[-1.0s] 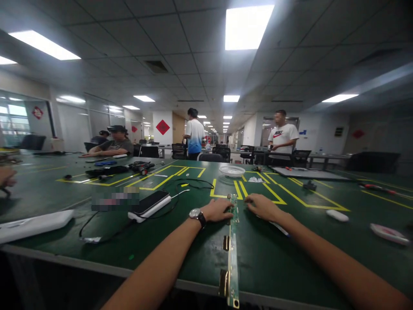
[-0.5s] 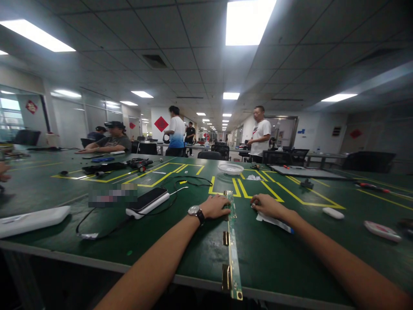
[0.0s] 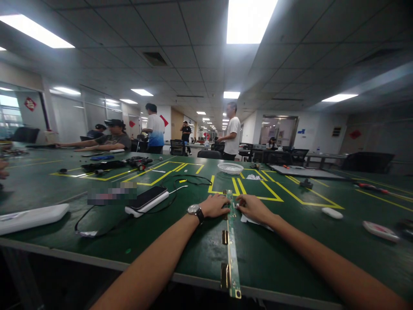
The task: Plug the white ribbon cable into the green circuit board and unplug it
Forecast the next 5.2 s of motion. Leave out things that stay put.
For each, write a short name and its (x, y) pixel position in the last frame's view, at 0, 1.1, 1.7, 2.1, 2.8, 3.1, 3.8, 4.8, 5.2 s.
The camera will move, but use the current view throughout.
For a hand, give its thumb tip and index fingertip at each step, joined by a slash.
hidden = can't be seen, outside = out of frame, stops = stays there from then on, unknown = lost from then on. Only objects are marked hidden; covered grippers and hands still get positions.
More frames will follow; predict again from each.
long green circuit board: (232, 224) (229, 223) (235, 204) (237, 200) (239, 201) (238, 200) (239, 201) (236, 201) (226, 209)
white ribbon cable: (253, 221) (250, 218) (266, 218) (263, 225) stops
left hand: (230, 211)/(231, 205) (229, 209)/(231, 204) (224, 197)/(228, 195) (223, 198)/(228, 196) (226, 201)/(229, 200) (226, 203)/(230, 201) (226, 205)/(230, 202) (226, 202)/(229, 199) (224, 203)/(226, 201)
right hand: (238, 207)/(235, 201) (240, 204)/(232, 203) (254, 199)/(252, 201) (258, 203)/(256, 203) (252, 203)/(251, 199) (252, 204)/(251, 200) (250, 205)/(252, 205) (250, 202)/(249, 205) (246, 207)/(240, 206)

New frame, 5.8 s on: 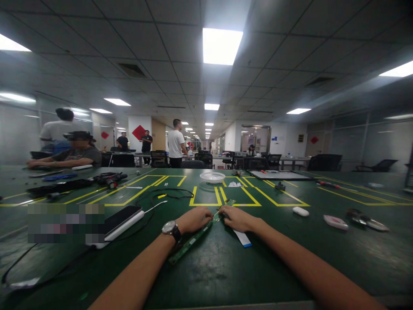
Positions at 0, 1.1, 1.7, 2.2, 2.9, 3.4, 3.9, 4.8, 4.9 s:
left hand: (210, 220)/(212, 222) (207, 221)/(207, 219) (205, 219)/(206, 218) (205, 215)/(205, 218) (203, 215)/(204, 220) (202, 216)/(205, 221) (204, 216)/(205, 221) stops
right hand: (226, 220)/(218, 216) (219, 224)/(211, 220) stops

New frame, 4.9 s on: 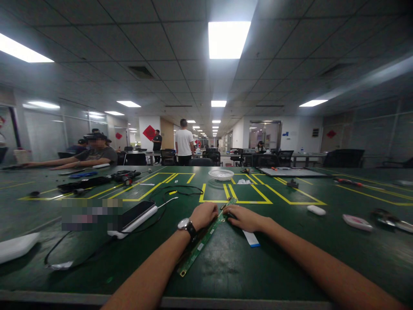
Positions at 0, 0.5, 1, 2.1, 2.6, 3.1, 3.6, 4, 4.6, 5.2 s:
long green circuit board: (213, 227) (214, 228) (213, 228) (214, 228) (213, 228) (213, 226) (213, 225) (213, 226) (214, 225) (223, 211)
right hand: (229, 221)/(221, 217) (228, 221)/(221, 217) (229, 221)/(221, 217) (228, 220)/(222, 216) (227, 219)/(222, 213) (229, 219)/(222, 212) (228, 217)/(221, 214) (229, 214)/(221, 210) (232, 209)/(224, 206) (236, 206)/(232, 207)

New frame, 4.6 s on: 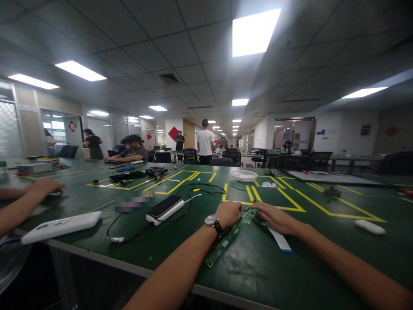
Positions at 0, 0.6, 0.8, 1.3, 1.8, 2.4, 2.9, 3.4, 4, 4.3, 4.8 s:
long green circuit board: (238, 226) (247, 213) (262, 207) (262, 206) (245, 222) (249, 235) (249, 238) stops
white ribbon cable: (279, 238) (279, 238) (279, 238) (279, 238) (279, 238) (279, 238) (290, 236) (277, 236) stops
left hand: (238, 212)/(241, 212) (239, 210)/(241, 210) (240, 210)/(242, 210) (241, 211)/(242, 211) (240, 209)/(242, 209) (250, 226)/(246, 215) (248, 224)/(248, 215) stops
right hand: (258, 212)/(248, 208) (262, 210)/(257, 210) (275, 208)/(273, 211) (273, 205)/(271, 207) (255, 214)/(253, 218) (270, 218)/(274, 217) (272, 221)/(269, 217) (256, 220)/(255, 218) (255, 220)/(253, 218) (256, 221)/(254, 220) (257, 221)/(255, 221)

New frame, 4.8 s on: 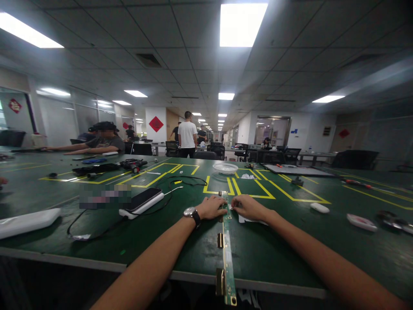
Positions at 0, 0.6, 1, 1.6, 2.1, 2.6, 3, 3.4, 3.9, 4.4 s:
long green circuit board: (226, 226) (226, 226) (226, 226) (226, 224) (225, 219) (225, 214) (239, 195) (241, 198) (241, 198) (229, 202)
white ribbon cable: (247, 220) (244, 220) (245, 219) (242, 217) (238, 208) (239, 208) (244, 206) stops
left hand: (227, 212)/(228, 206) (228, 212)/(230, 207) (227, 212)/(230, 208) (228, 210)/(231, 205) (227, 208)/(234, 203) (223, 198)/(227, 194) (225, 205)/(230, 199) (228, 216)/(231, 209) (227, 217)/(230, 210) (224, 207)/(227, 203)
right hand: (235, 208)/(232, 209) (233, 209)/(231, 208) (233, 209)/(232, 208) (234, 208)/(232, 209) (237, 206)/(227, 205) (237, 205)/(231, 205) (250, 197)/(252, 195) (246, 200)/(248, 198) (246, 201)/(248, 199) (238, 200)/(235, 201)

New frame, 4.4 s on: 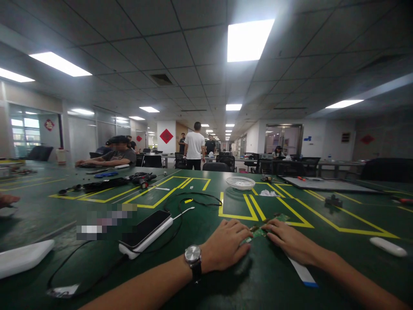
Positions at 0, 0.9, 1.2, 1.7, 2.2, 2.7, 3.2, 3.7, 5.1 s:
long green circuit board: (256, 235) (256, 260) (256, 261) (256, 260) (256, 261) (255, 260) (254, 247) (259, 230) (250, 251)
white ribbon cable: (301, 270) (300, 270) (290, 266) (284, 267) (279, 261) (279, 259) (282, 251) (303, 262) (300, 244)
left hand: (251, 247)/(254, 239) (252, 259)/(256, 249) (252, 259)/(256, 249) (251, 258)/(256, 250) (251, 258)/(256, 250) (250, 258)/(257, 251) (244, 243)/(249, 235) stops
right hand: (267, 232)/(261, 230) (275, 240)/(272, 238) (266, 243)/(260, 233) (262, 242)/(256, 232) (259, 240)/(252, 234) (259, 238)/(254, 238) (270, 231)/(258, 229) (279, 226)/(280, 229) (257, 244)/(246, 236)

